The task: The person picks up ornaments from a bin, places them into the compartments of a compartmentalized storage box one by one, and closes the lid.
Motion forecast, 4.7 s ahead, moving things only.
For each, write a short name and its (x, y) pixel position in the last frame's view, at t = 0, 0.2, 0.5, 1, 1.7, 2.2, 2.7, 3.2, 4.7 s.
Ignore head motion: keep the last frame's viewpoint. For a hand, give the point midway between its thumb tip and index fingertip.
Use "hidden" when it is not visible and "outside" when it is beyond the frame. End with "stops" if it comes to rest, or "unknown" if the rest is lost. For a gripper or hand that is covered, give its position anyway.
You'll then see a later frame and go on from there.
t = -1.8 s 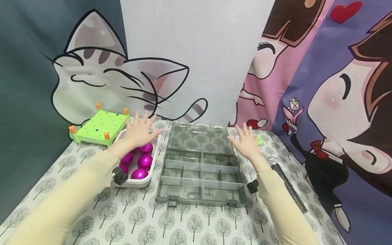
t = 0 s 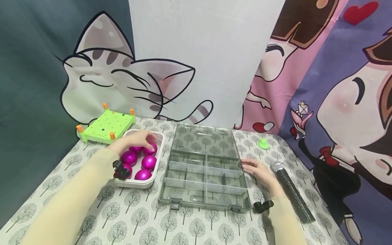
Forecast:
magenta ball ornament: (151, 148) (150, 148) (151, 149) (151, 148) (152, 145) (154, 132) (180, 126) (207, 135) (222, 161)
left hand: (154, 145) (154, 147) (154, 149) (154, 151) (153, 145) (156, 131) (182, 125) (211, 135) (226, 162)

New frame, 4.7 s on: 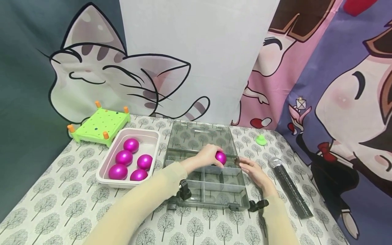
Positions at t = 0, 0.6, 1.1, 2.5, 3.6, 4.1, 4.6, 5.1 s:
left hand: (223, 160) (223, 161) (222, 158) (143, 130) (135, 144) (135, 150) (137, 149) (137, 145)

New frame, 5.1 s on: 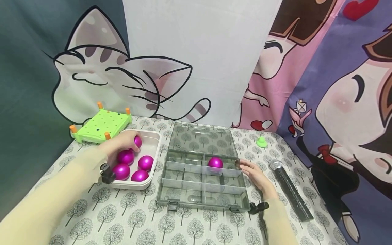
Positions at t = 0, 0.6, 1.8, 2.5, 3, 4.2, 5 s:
magenta ball ornament: (135, 142) (142, 134) (183, 146) (187, 155) (187, 155) (187, 160) (186, 160)
left hand: (139, 146) (145, 135) (187, 149) (190, 159) (190, 159) (190, 160) (170, 141)

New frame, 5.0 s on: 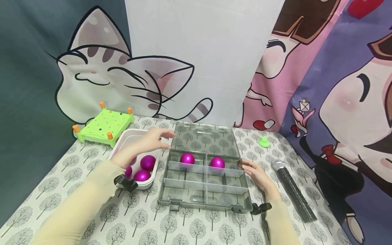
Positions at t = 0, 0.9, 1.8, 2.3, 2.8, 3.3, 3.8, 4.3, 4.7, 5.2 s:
magenta ball ornament: (148, 163) (148, 163) (149, 162) (149, 161) (149, 153) (148, 138) (162, 140) (193, 146) (217, 158) (234, 167)
left hand: (172, 141) (154, 151) (153, 163) (153, 165) (151, 153) (151, 136) (165, 139) (198, 147) (224, 159) (241, 167)

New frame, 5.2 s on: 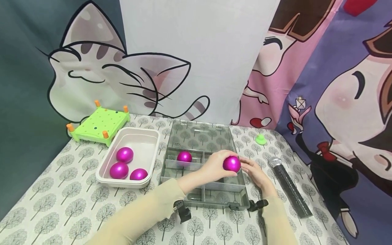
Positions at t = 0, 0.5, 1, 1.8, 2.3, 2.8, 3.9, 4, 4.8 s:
magenta ball ornament: (232, 165) (238, 170) (235, 175) (232, 178) stops
left hand: (238, 165) (243, 171) (240, 176) (240, 178) (232, 172) (204, 156) (142, 142) (139, 143) (134, 156)

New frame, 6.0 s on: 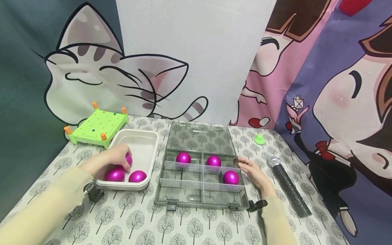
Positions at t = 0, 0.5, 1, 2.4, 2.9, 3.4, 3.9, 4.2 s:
magenta ball ornament: (125, 160) (127, 156) (138, 147) (206, 163) (215, 168) (215, 174) stops
left hand: (128, 166) (132, 157) (143, 148) (213, 165) (221, 171) (220, 177) stops

